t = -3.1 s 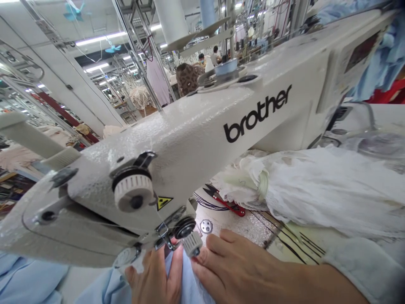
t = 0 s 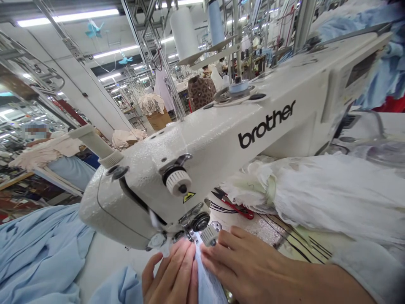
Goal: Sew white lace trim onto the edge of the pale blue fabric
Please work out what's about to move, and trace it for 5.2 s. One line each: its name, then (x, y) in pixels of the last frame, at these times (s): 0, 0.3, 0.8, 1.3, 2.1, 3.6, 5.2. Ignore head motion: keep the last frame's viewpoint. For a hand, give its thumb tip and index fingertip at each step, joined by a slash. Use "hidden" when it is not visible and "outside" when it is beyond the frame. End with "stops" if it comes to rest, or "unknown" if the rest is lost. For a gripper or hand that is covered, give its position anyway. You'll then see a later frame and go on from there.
pale blue fabric: (127, 290) (126, 299) outside outside outside outside (135, 303)
white lace trim: (214, 283) (216, 285) (218, 290) (216, 284) outside outside (226, 299)
left hand: (185, 260)/(194, 247) (188, 275)/(192, 256) (190, 280)/(196, 257) (187, 272)/(194, 251) outside outside/(212, 292) (202, 297)/(204, 271)
right hand: (221, 274)/(211, 265) outside/(209, 263) outside/(212, 278) outside/(209, 270) outside/(221, 302) outside outside/(215, 286)

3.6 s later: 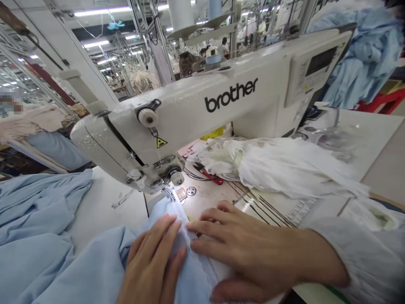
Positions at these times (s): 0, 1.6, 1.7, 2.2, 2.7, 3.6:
pale blue fabric: (120, 266) (118, 231) (118, 230) (92, 275) (129, 277) (132, 269)
white lace trim: (199, 255) (189, 232) (188, 230) (187, 231) (183, 229) (183, 229)
left hand: (181, 255)/(180, 226) (173, 233)/(176, 217) (172, 230)/(176, 212) (173, 232)/(179, 213) (156, 188)/(152, 187) (161, 180)/(160, 182)
right hand: outside/(190, 248) (196, 259)/(182, 223) (193, 256)/(180, 218) (192, 251)/(181, 223) (199, 246)/(177, 224) (197, 245)/(176, 223)

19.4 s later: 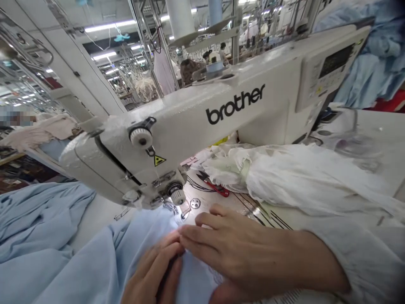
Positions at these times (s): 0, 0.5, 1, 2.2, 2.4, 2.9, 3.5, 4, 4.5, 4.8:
pale blue fabric: (120, 262) (125, 247) (125, 245) (120, 244) (118, 245) (118, 250) stops
white lace trim: (206, 269) (201, 255) (195, 250) (191, 249) (190, 248) (192, 252) stops
left hand: (180, 264)/(180, 244) (173, 243)/(178, 221) (174, 241)/(179, 221) (171, 241)/(178, 222) (171, 236)/(178, 219) (172, 250)/(175, 229) (169, 236)/(176, 220) (172, 250)/(179, 232) (169, 241)/(177, 224) (170, 252)/(178, 232)
right hand: outside/(193, 249) (198, 273)/(187, 242) (191, 259)/(183, 238) (194, 256)/(194, 241) (191, 256)/(191, 238) (194, 259)/(185, 241) (189, 248)/(186, 234) (192, 253)/(193, 244) (189, 248)/(179, 229) (192, 255)/(184, 238)

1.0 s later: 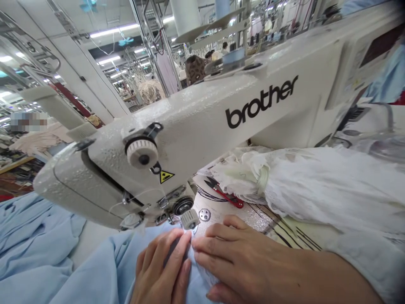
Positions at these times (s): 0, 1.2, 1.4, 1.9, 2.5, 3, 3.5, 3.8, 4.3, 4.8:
pale blue fabric: (127, 269) (121, 267) (119, 269) (119, 275) (117, 274) (120, 276) (119, 275) (120, 276) (116, 277) (116, 279)
left hand: (182, 260)/(188, 236) (179, 261)/(186, 238) (179, 256)/(187, 235) (181, 272)/(184, 247) (177, 256)/(184, 236) (180, 272)/(188, 250) (177, 262)/(186, 240) (178, 274)/(187, 250) (175, 269)/(186, 245) (175, 268)/(187, 244)
right hand: (205, 290)/(193, 260) (207, 284)/(206, 262) (204, 284)/(202, 259) (207, 288)/(196, 263) (202, 274)/(196, 254) (206, 281)/(205, 267) (201, 274)/(188, 248) (205, 284)/(195, 259) (203, 274)/(193, 260) (203, 272)/(192, 256)

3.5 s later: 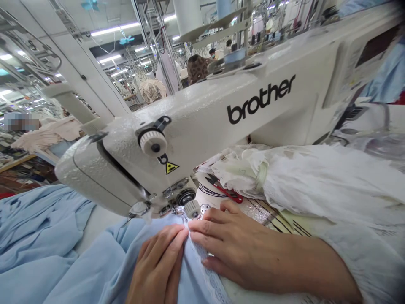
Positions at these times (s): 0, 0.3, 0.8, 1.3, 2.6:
left hand: (179, 252)/(187, 232) (180, 264)/(189, 242) (177, 259)/(188, 237) (177, 257)/(188, 236) (176, 251)/(187, 233)
right hand: (202, 262)/(190, 239) (206, 271)/(196, 249) (204, 262)/(194, 250) (204, 260)/(194, 246) (204, 281)/(194, 233)

